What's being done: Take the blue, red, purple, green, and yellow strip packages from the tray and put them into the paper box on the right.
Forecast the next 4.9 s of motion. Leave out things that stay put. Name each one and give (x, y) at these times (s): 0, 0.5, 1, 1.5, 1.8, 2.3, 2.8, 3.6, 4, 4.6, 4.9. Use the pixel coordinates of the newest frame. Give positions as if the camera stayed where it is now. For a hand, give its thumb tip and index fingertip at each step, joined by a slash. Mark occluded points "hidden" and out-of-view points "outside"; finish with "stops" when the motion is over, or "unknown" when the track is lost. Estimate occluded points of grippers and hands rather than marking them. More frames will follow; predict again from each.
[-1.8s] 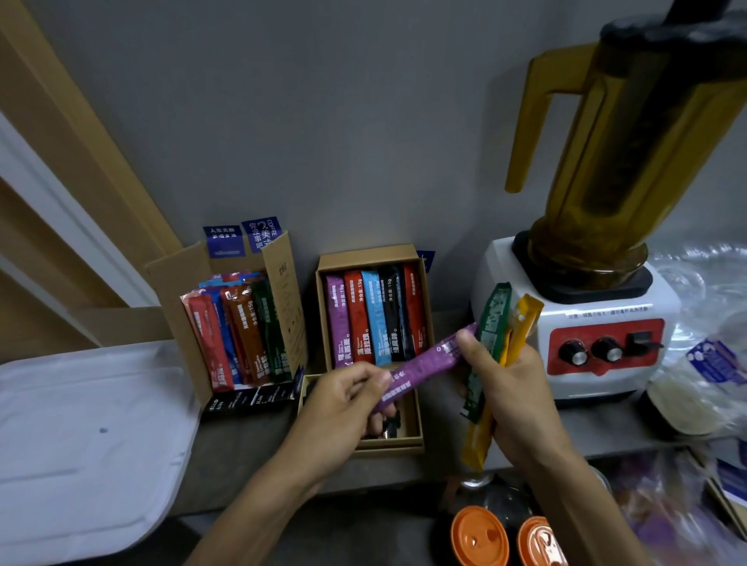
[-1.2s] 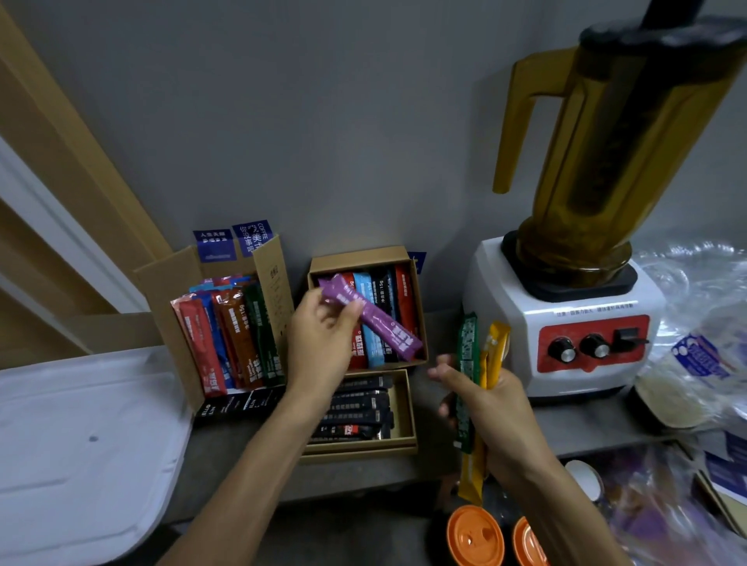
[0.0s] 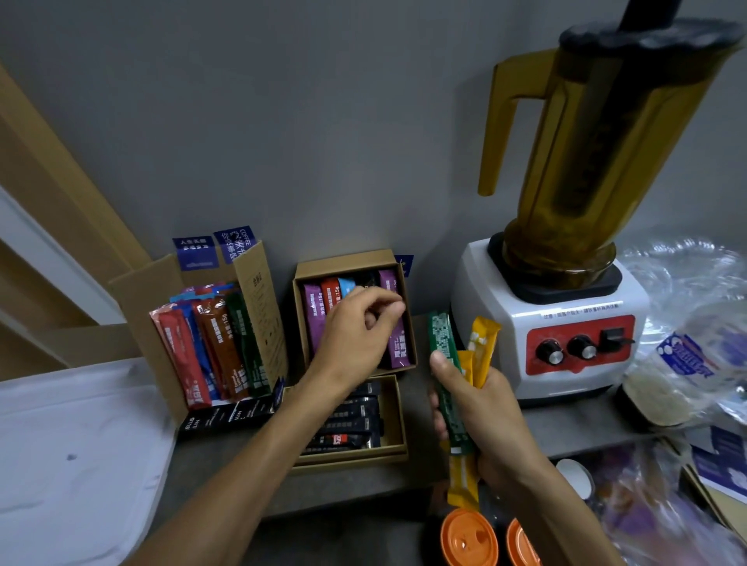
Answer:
green strip package: (448, 384) (406, 382) (367, 357) (356, 333) (360, 321) stops
yellow strip package: (466, 434) (448, 459) (450, 448) (458, 439) (457, 439) (450, 440) (434, 376) (310, 337) (317, 330) (319, 312) (319, 312)
yellow strip package: (477, 377) (461, 384) (481, 388) (482, 386) (484, 388) (480, 385) (487, 369) (462, 399) (450, 402) (451, 367) (436, 359)
left hand: (401, 302)/(402, 293) (379, 311)/(393, 310) (349, 301)/(360, 281) (356, 336)/(361, 333) (378, 325)/(369, 324) (379, 349)/(370, 288) (414, 406)/(419, 392) (303, 293)/(303, 281) (320, 303)/(313, 277) (361, 330)/(364, 320) (375, 351)/(384, 359)
right hand: (432, 354)/(432, 384) (425, 363)/(412, 394) (427, 379)/(424, 369) (437, 371)/(434, 358) (438, 372)/(436, 364) (458, 353)/(450, 377) (494, 327)/(448, 336) (427, 380)/(416, 386) (422, 370)/(415, 381) (461, 349)/(442, 338) (450, 354)/(436, 342)

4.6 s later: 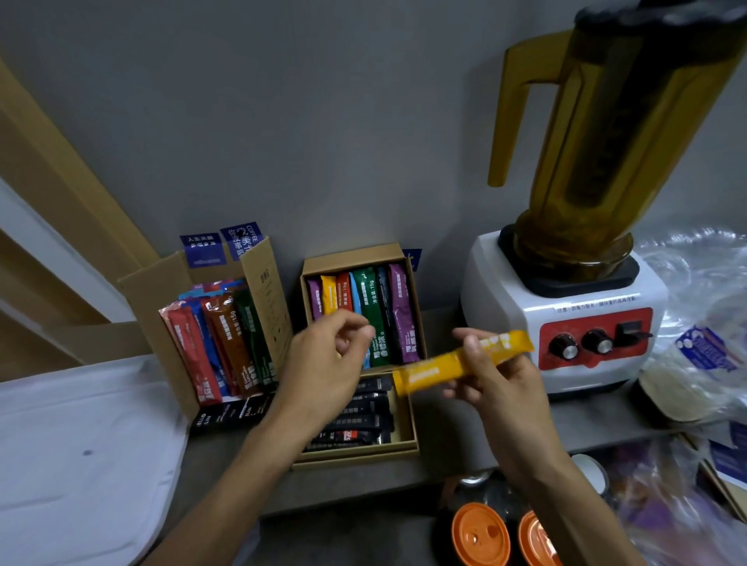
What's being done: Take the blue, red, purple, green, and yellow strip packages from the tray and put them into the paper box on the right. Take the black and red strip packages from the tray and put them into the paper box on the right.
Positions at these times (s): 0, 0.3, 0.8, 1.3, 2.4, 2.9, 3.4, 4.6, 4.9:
yellow strip package: (462, 363) (447, 354) (389, 358) (382, 312) stops
black strip package: hidden hidden hidden hidden hidden hidden hidden (281, 401) (339, 315)
black strip package: hidden hidden hidden hidden hidden hidden hidden (363, 506) (458, 493)
red strip package: hidden hidden hidden hidden outside outside outside (371, 394) (446, 392)
left hand: (370, 326)/(373, 316) (385, 347)/(394, 354) (356, 310)/(363, 312) (367, 280)/(358, 266) (172, 401)/(177, 388) outside outside (233, 390)/(229, 368) (329, 284)/(322, 262)
right hand: (472, 344)/(452, 333) (461, 349)/(446, 337) (410, 389)/(408, 394) (378, 346)/(389, 324) (293, 375)/(294, 364) outside outside (325, 418)/(319, 418) (410, 412)/(402, 409)

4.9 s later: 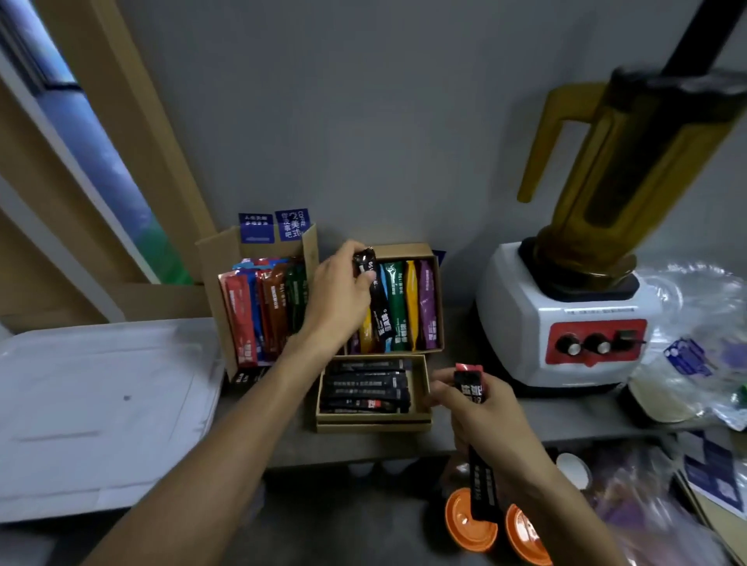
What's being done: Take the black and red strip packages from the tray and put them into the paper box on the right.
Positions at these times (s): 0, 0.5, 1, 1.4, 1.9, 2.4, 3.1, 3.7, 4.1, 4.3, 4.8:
black strip package: (376, 298) (387, 308) (385, 301) (385, 301) (385, 301) (385, 301) (385, 301) (385, 301) (385, 301) (385, 301) hidden
black strip package: (479, 443) (459, 411) (415, 342) (373, 332) (384, 326) (370, 310) (359, 302) (359, 302) (359, 302) (359, 302) hidden
red strip package: (469, 369) (465, 446) (435, 379) (455, 388) (463, 399) (477, 418) (463, 337) (427, 332) (409, 332) (399, 322) (408, 305)
left hand: (372, 269)/(367, 250) (399, 308)/(395, 269) (383, 350)/(391, 352) (335, 334)/(340, 321) (351, 295)/(345, 272) (373, 293)/(371, 259) (420, 372)/(427, 358) (369, 338)/(387, 333) (367, 333)/(363, 320) (374, 294)/(365, 277) (406, 299)/(403, 269)
right hand: (437, 381)/(429, 379) (459, 344)/(450, 370) (465, 307)/(433, 331) (428, 347)/(426, 352) (427, 356)/(420, 370) (476, 348)/(458, 363) (492, 294)/(485, 308) (487, 312)/(465, 318) (455, 335)/(453, 321) (429, 357)/(432, 358) (411, 325)/(418, 320)

